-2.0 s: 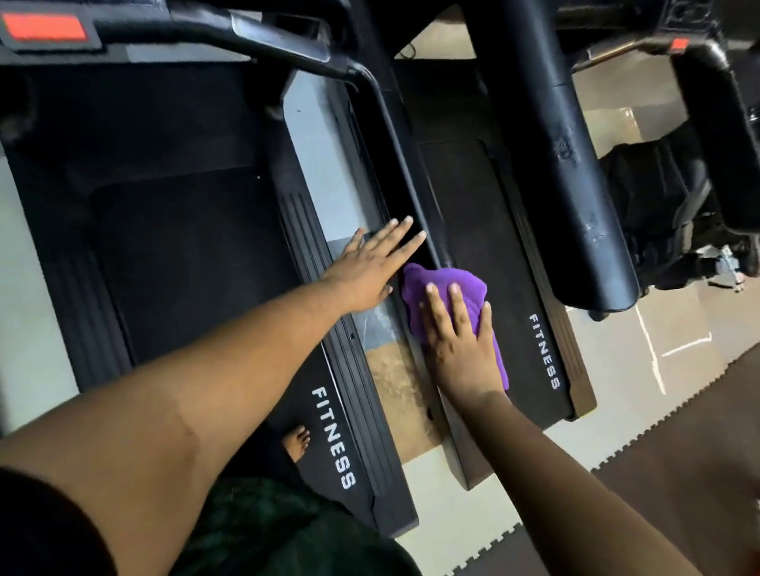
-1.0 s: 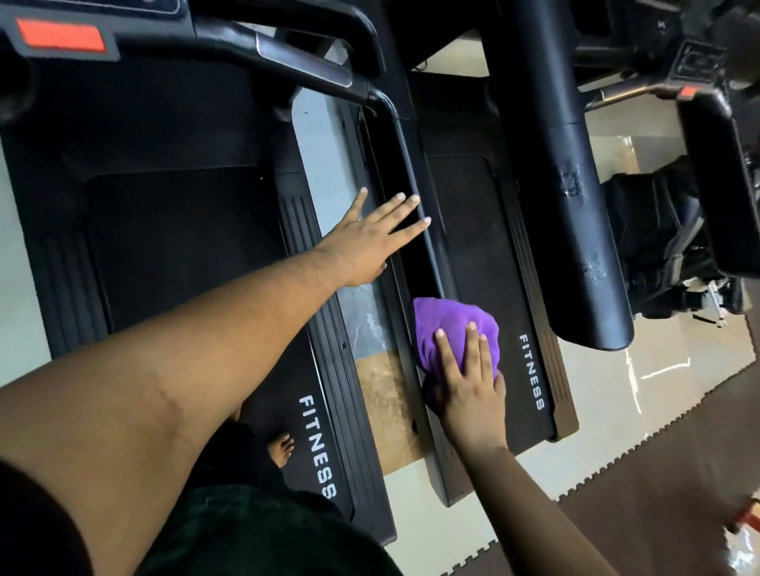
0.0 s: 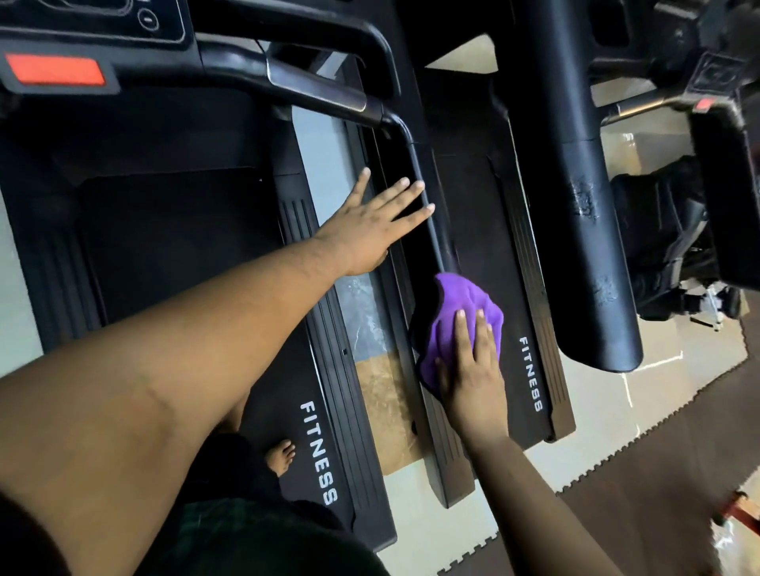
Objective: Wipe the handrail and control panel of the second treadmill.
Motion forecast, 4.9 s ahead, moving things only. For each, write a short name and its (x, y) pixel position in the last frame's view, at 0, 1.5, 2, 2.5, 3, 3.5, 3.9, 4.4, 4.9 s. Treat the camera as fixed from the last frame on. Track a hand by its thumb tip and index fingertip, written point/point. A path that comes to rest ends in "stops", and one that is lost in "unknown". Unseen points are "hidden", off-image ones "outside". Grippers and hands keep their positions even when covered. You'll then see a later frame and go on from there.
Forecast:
purple cleaning cloth: (458, 331) (428, 224) (435, 275) (439, 261) (444, 307) (444, 323) (460, 358) (475, 405) (546, 492)
left hand: (372, 239)/(428, 197) (352, 138)/(395, 111) (356, 145)/(396, 108) (370, 151)/(414, 125) (361, 166)/(416, 144) (381, 267)/(448, 243) (383, 300)/(449, 273) (448, 396)/(418, 341) (556, 491)/(530, 469)
right hand: (443, 358)/(461, 310) (400, 265)/(394, 234) (426, 327)/(417, 290) (424, 311)/(429, 250) (413, 341)/(409, 315) (424, 364)/(430, 311) (443, 399)/(454, 342) (465, 444)/(454, 397) (539, 540)/(555, 483)

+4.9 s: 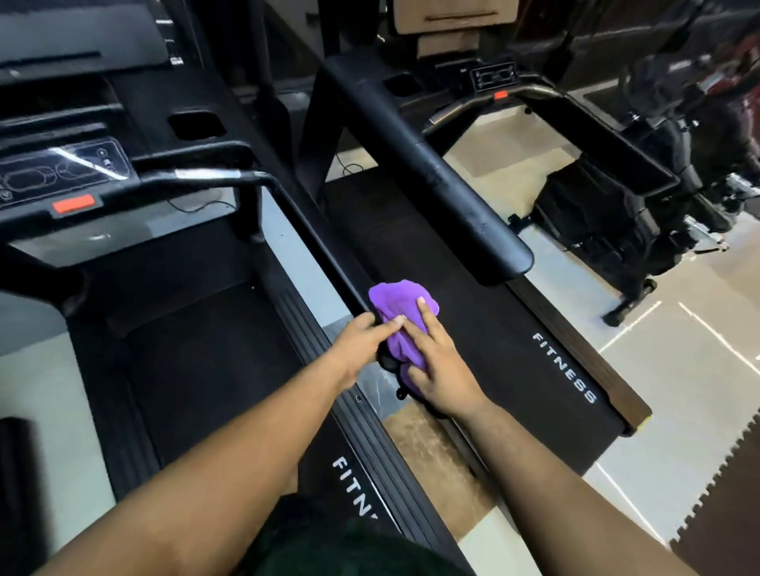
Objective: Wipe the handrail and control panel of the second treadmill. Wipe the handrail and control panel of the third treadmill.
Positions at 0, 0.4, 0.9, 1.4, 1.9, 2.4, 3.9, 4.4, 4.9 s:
purple cleaning cloth: (405, 328) (445, 347) (440, 327) (446, 327) (499, 395) (461, 337) (388, 293) (362, 273) (362, 267)
left hand: (403, 319)/(400, 324) (435, 323)/(438, 319) (428, 300)/(430, 290) (439, 311)/(426, 311) (478, 378)/(475, 379) (440, 339)/(430, 356) (404, 287)/(344, 287) (394, 290)/(344, 283) (401, 290)/(352, 278)
right hand: (416, 366)/(404, 315) (454, 332)/(474, 297) (453, 293)/(453, 303) (450, 304)/(462, 295) (511, 366)/(511, 353) (461, 301)/(464, 289) (388, 308)/(365, 282) (363, 285)/(338, 266) (364, 263)/(354, 244)

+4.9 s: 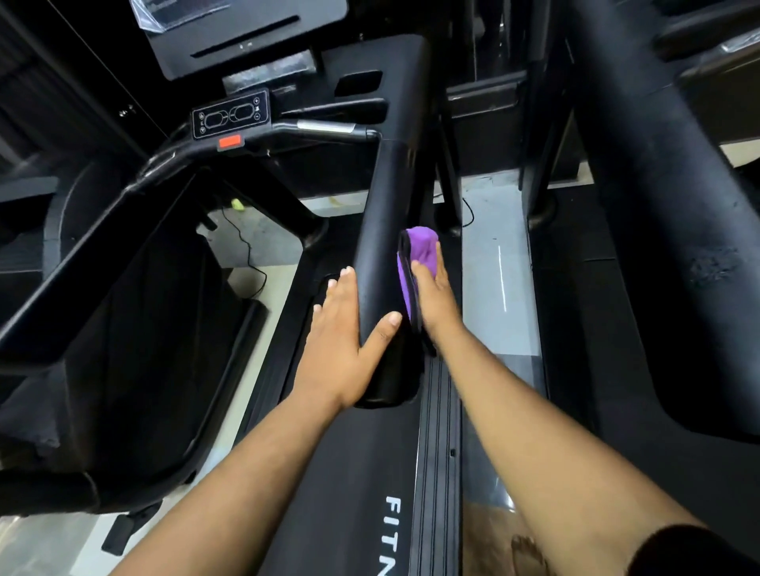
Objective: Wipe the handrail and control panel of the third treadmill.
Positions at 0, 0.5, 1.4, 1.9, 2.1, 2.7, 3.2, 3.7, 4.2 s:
purple cleaning cloth: (418, 271) (390, 229) (388, 183) (407, 211) (407, 259) (399, 202) (395, 175) (399, 154) (411, 144)
left hand: (392, 315)/(349, 268) (391, 313)/(339, 263) (413, 255)/(358, 217) (415, 257)/(360, 219) (414, 260)/(360, 220) (409, 251)/(357, 214) (413, 193)/(363, 179) (419, 165)/(372, 155) (429, 155)/(384, 135)
right hand: (409, 262)/(431, 236) (368, 235)/(368, 201) (378, 187)/(377, 159) (400, 212)/(415, 180) (401, 259)/(413, 226) (379, 208)/(381, 175) (374, 185)/(373, 154) (379, 165)/(378, 137) (403, 159)/(406, 127)

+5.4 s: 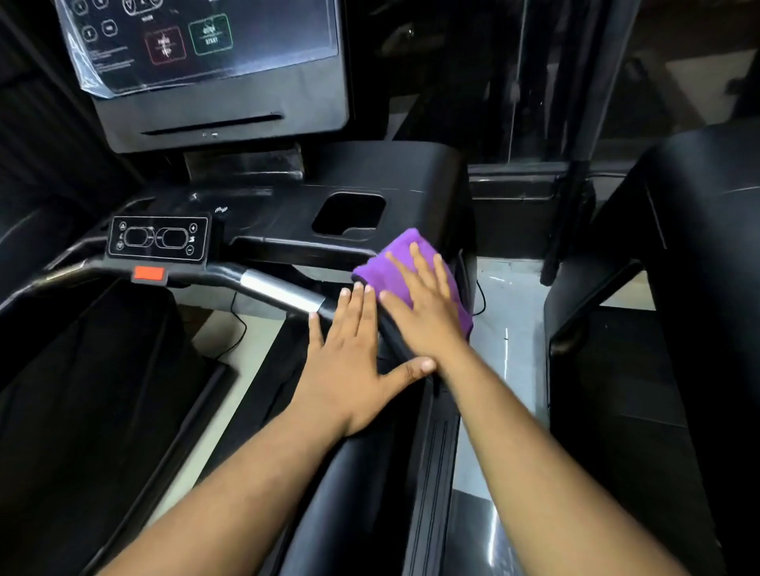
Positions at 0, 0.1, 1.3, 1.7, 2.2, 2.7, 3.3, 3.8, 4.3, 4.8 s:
purple cleaning cloth: (411, 283) (413, 285) (418, 281) (409, 293) (379, 401) outside (354, 516) (394, 540) outside outside
left hand: (428, 360)/(367, 285) (429, 363)/(368, 286) (431, 361)/(369, 283) (418, 375)/(344, 291) outside/(289, 430) outside outside outside outside unknown
right hand: (379, 291)/(389, 251) (382, 298)/(389, 259) (396, 286)/(413, 245) (366, 305)/(370, 265) (337, 427)/(341, 372) outside/(276, 537) (328, 552)/(333, 465) (374, 561)/(410, 460) outside outside

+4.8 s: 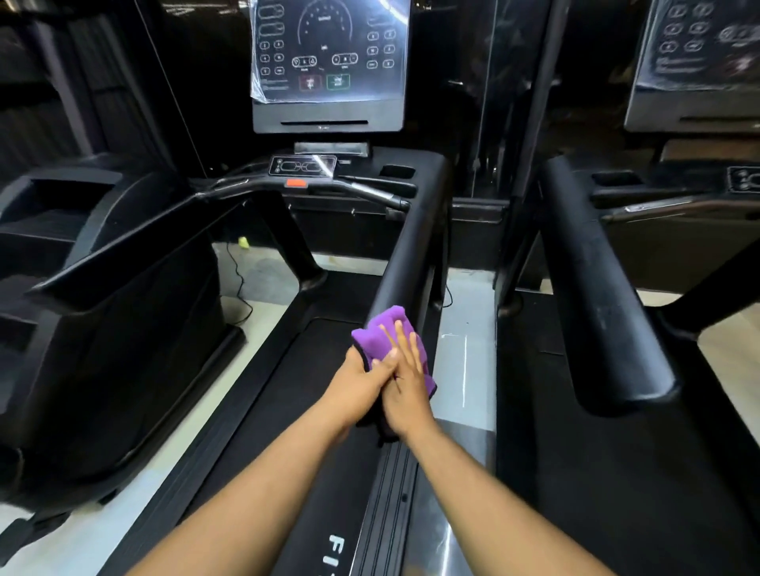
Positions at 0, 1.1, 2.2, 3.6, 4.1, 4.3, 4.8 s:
purple cleaning cloth: (392, 347) (591, 403) (603, 363) outside outside outside outside
left hand: (401, 352)/(387, 342) (565, 364)/(535, 346) (561, 322)/(563, 300) outside outside outside outside
right hand: (377, 359)/(381, 325) (614, 377)/(651, 355) (581, 371)/(597, 326) outside outside outside outside

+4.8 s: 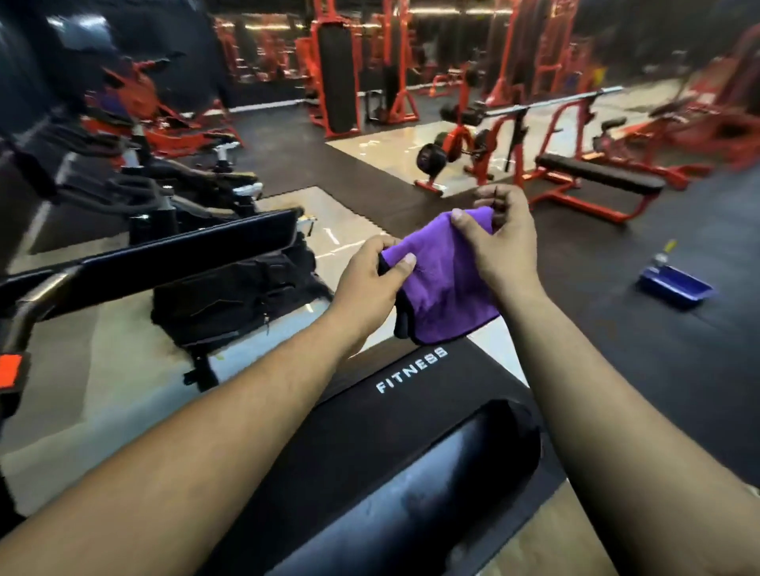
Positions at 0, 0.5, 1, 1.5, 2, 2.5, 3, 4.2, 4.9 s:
purple cleaning cloth: (442, 277) (441, 374) outside (409, 517) (419, 491) (480, 435) (479, 507) (454, 469) outside
left hand: (410, 254)/(406, 257) (400, 340)/(398, 334) (296, 534)/(305, 522) outside/(317, 508) outside/(325, 507) outside/(332, 514) outside/(332, 515) outside/(314, 505) outside
right hand: (454, 212)/(477, 197) (490, 307)/(540, 281) (323, 542)/(403, 491) (379, 507)/(423, 471) (393, 483)/(432, 449) (466, 440)/(505, 418) (465, 502)/(516, 487) (425, 451)/(462, 420) outside

